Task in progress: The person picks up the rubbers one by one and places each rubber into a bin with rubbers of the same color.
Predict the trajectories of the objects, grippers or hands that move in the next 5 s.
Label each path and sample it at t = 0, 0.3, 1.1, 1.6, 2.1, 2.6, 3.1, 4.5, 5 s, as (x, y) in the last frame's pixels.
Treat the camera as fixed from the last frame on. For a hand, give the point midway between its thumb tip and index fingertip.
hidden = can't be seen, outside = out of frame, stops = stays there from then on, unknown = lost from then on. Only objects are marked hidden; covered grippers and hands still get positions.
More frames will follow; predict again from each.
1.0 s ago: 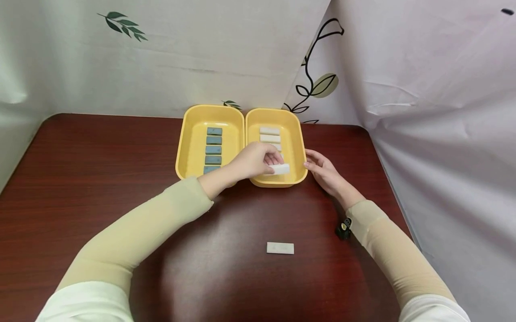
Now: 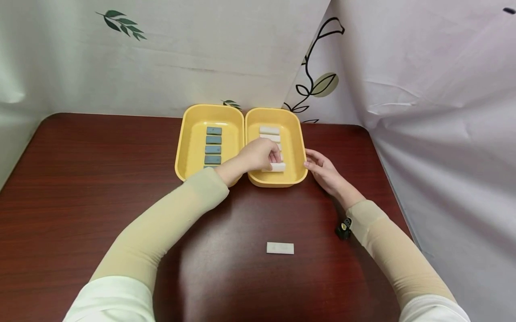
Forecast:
left hand: (270, 165) (268, 164) (268, 164) (267, 163) (268, 164) (269, 165) (270, 165) (281, 176) (282, 194)

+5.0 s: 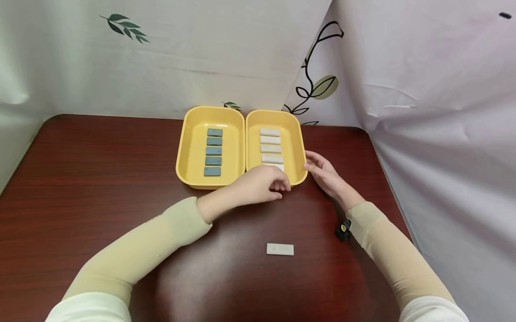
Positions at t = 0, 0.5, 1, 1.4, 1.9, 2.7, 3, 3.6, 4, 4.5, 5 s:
off-white rectangular rubber: (280, 250) (280, 250) (280, 250) (280, 250) (280, 250) (281, 249) (281, 252) (280, 252) (280, 252) (279, 246) (280, 231)
left hand: (281, 195) (279, 211) (276, 224) (276, 236) (275, 247) (276, 255) (276, 256) (275, 256) (274, 255) (272, 250) (274, 234)

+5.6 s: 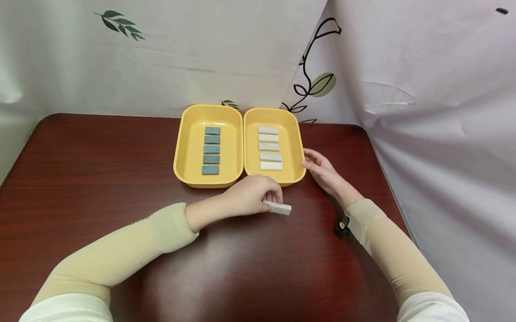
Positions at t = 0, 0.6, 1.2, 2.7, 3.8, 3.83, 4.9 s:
off-white rectangular rubber: (278, 207) (281, 182) (280, 170) (273, 176) stops
left hand: (273, 209) (275, 182) (274, 169) (269, 174) stops

